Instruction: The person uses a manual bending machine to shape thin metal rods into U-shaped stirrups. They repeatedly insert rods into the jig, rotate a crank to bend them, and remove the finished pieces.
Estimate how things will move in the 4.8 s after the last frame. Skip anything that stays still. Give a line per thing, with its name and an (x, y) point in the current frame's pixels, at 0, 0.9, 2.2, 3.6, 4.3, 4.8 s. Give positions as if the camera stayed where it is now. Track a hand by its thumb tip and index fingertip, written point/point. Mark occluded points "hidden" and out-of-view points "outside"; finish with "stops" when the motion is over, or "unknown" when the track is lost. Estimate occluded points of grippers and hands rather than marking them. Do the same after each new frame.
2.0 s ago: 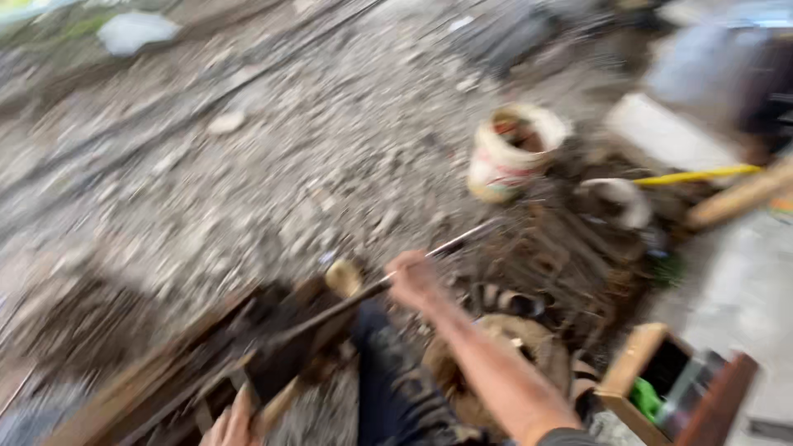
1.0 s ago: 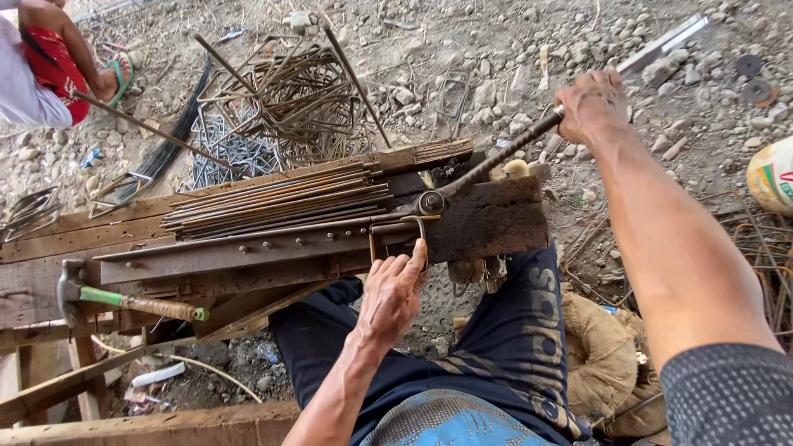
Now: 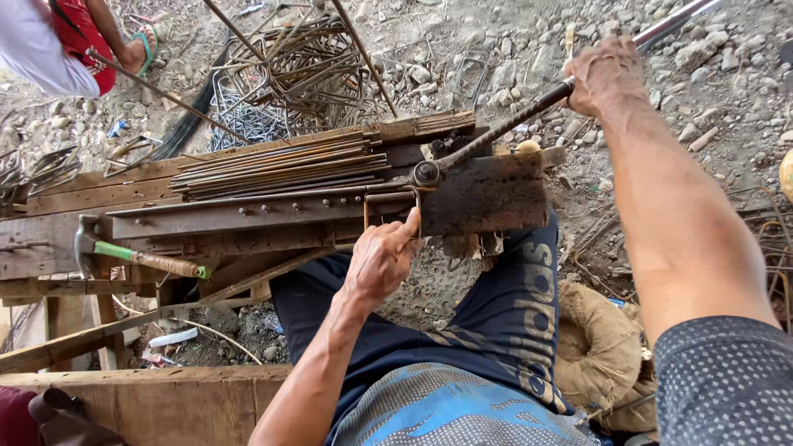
bending lever with chrome pipe handle: (570, 87) (625, 226) (626, 233) (625, 234) (623, 235) (615, 246)
rectangular metal stirrup: (392, 213) (392, 213) (400, 188) (234, 205) (121, 159) (121, 159)
left hand: (419, 243)/(418, 209) (420, 239)/(420, 208) (423, 178)/(417, 185) (201, 216)/(202, 212) (128, 183)/(118, 178) (279, 175)/(276, 167)
right hand: (577, 87)/(579, 86) (608, 231)/(631, 243) (625, 231)/(633, 247) (613, 236)/(634, 253) (607, 237)/(633, 259) (606, 243)/(620, 263)

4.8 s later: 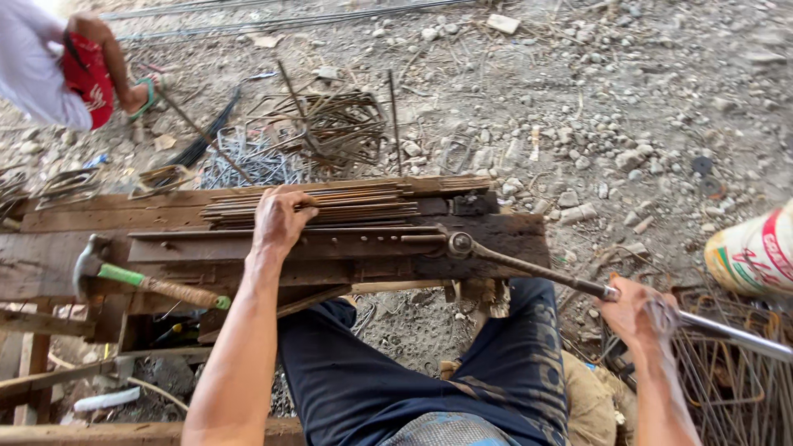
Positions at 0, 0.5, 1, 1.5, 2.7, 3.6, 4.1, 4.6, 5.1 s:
bending lever with chrome pipe handle: (610, 294) (619, 296) (633, 313) (620, 299) (577, 178) (553, 156) (571, 171) (613, 249) (611, 351)
thin metal rod: hidden (301, 205) (305, 202) (310, 202) (366, 234) (373, 227) (363, 234) (368, 231) (356, 228)
left hand: (316, 210)/(314, 202) (318, 208)/(315, 202) (317, 205)/(316, 199) (315, 206)/(319, 200) (367, 236)/(382, 229) (367, 235)/(383, 228) (376, 234)/(379, 225) (376, 236)/(378, 223) (371, 230)/(374, 226)
right hand: (602, 291)/(615, 309) (594, 289)/(618, 307) (619, 298)/(633, 319) (610, 294)/(617, 304) (575, 181)/(587, 184) (555, 165)/(559, 160) (567, 182)/(567, 167) (592, 248)/(615, 252) (589, 338)/(606, 349)

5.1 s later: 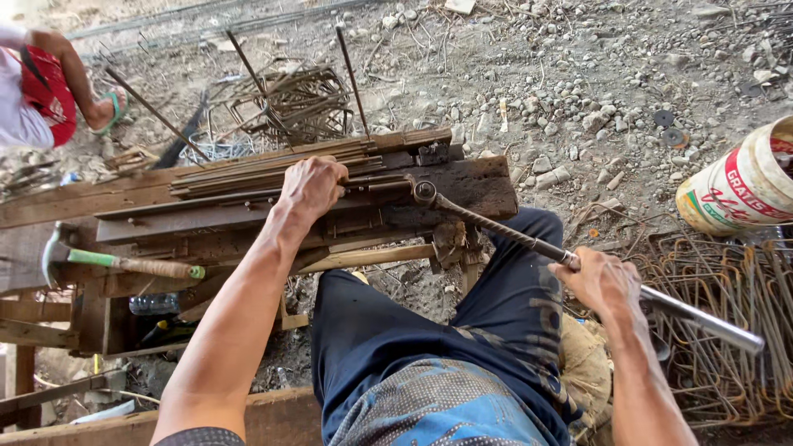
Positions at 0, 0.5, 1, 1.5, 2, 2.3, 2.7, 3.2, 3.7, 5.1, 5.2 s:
bending lever with chrome pipe handle: (572, 260) (577, 204) (569, 158) (513, 97) (513, 97) (513, 97) (513, 97) (513, 97) (513, 97) (492, 90) (495, 93)
thin metal rod: (325, 188) (325, 190) (358, 138) (436, 171) (525, 132) (460, 185) (429, 174) (431, 178) (433, 177) (448, 172) (450, 169)
left hand: (339, 189)/(341, 184) (341, 188)/(337, 194) (358, 154)/(362, 146) (441, 181)/(439, 172) (428, 226)/(431, 215) (354, 210)/(358, 199) (364, 192)/(363, 179) (370, 200)/(370, 184) (372, 200)/(371, 186) (373, 196)/(370, 183) (372, 194)/(369, 182)
right hand: (557, 262)/(574, 271) (567, 214)/(572, 199) (532, 183)/(538, 152) (460, 249)/(446, 239) (563, 178)/(555, 176) (531, 193)/(530, 191) (494, 166)/(492, 169) (487, 176)/(490, 178) (491, 175)/(492, 172) (492, 129)/(485, 103) (506, 123)/(497, 107)

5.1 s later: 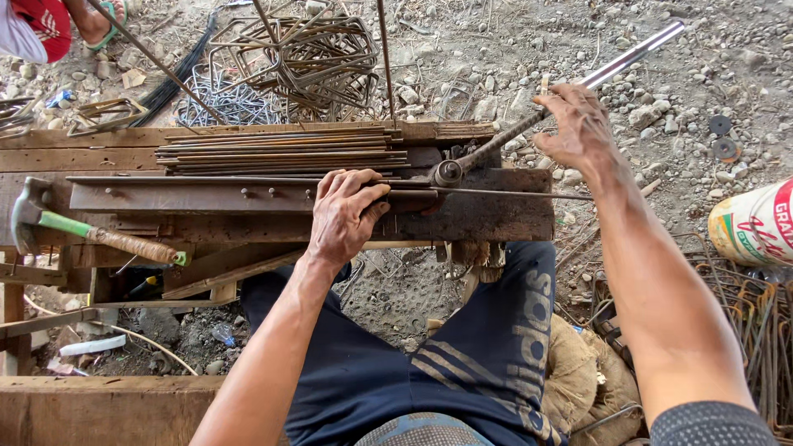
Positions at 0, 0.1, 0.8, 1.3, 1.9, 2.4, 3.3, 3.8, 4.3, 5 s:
bending lever with chrome pipe handle: (560, 103) (558, 100) (580, 116) (618, 182) (628, 239) (615, 292) (621, 256) (622, 259) (615, 285) (617, 271)
thin metal rod: (483, 192) (486, 190) (494, 196) (481, 240) (456, 256) (433, 273) (442, 268) (439, 271) (437, 277) (426, 286)
left hand: (390, 205)/(388, 190) (389, 204)/(388, 189) (385, 205)/(385, 191) (387, 207)/(388, 191) (476, 319)/(484, 307) (433, 337)/(444, 329) (455, 349)/(456, 348) (452, 357)/(448, 360) (447, 365)/(446, 357) (414, 371)/(423, 360)
right hand: (542, 138)/(540, 103) (557, 128)/(550, 106) (579, 135)/(587, 123) (599, 182)/(629, 191) (599, 244)/(631, 252) (593, 297)/(617, 310) (594, 256)/(623, 270) (600, 261)/(618, 274) (594, 284)/(614, 301) (604, 269)/(623, 283)

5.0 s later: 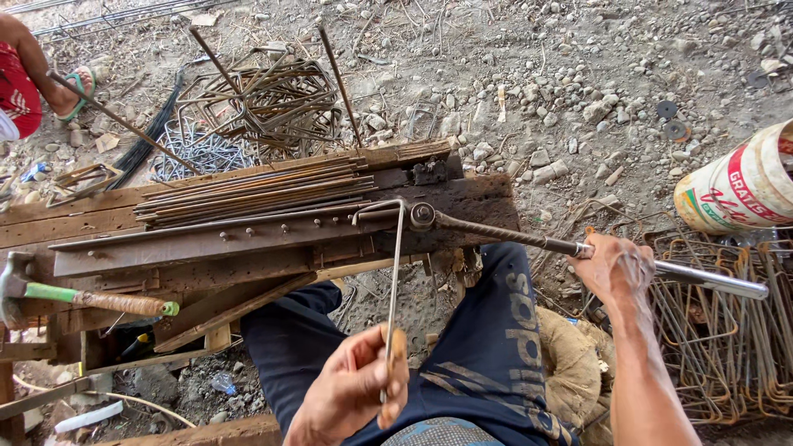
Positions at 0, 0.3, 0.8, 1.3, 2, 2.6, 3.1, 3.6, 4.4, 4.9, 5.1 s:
bending lever with chrome pipe handle: (582, 251) (586, 244) (585, 247) (575, 243) (511, 110) (511, 110) (511, 110) (522, 114) (575, 195) (583, 279) (583, 272)
thin metal rod: (394, 285) (377, 294) (380, 293) (386, 286) (404, 225) (394, 204) (415, 203) (418, 203) (410, 229) (392, 244) (393, 240)
left hand: (391, 364)/(400, 355) (401, 386)/(401, 383) (409, 388)/(405, 384) (422, 384)/(417, 380) (350, 276)/(356, 257) (362, 238)/(352, 215) (357, 246)/(355, 219) (358, 250)/(350, 224) (369, 277)/(367, 265) (412, 307)/(421, 300) (412, 306)/(422, 300)
right hand: (570, 251)/(589, 261) (565, 243)/(585, 259) (559, 250)/(585, 258) (503, 265)/(509, 237) (476, 230)/(470, 231) (454, 199)/(448, 202) (487, 150)/(474, 130) (520, 119)/(536, 119) (557, 205)/(589, 209) (568, 284)/(587, 294) (565, 282)/(589, 290)

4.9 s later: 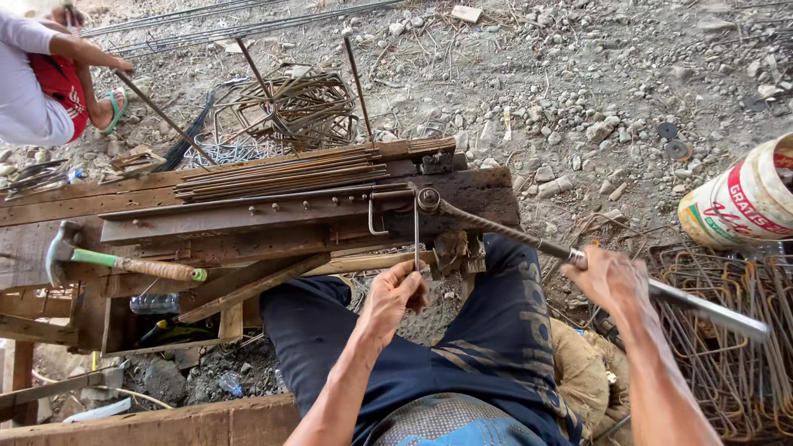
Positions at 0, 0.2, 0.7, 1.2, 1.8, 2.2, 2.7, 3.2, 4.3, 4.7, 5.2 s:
bending lever with chrome pipe handle: (579, 258) (579, 252) (580, 248) (581, 248) (577, 215) (504, 96) stops
thin metal rod: (403, 217) (404, 214) (405, 212) (405, 208) (370, 213) (376, 208) (385, 172) (388, 172) (383, 175) (387, 162) (404, 189)
left hand: (419, 274)/(427, 270) (420, 273)/(428, 269) (426, 267)/(434, 263) (428, 260)/(433, 258) (392, 267)/(393, 269) (407, 259)/(412, 259) (351, 185)/(339, 161) (355, 175)/(361, 172) (357, 167)/(365, 180) (358, 172)/(365, 163) (372, 211)/(368, 188)
right hand: (566, 265)/(584, 275) (563, 265)/(586, 273) (566, 259)/(587, 260) (568, 259)/(587, 264) (544, 229)/(544, 196) (408, 235)/(402, 231) (425, 171)/(428, 185) (421, 163)/(418, 170) (404, 175)/(431, 191) (427, 155)/(445, 179) (454, 184)/(455, 206)

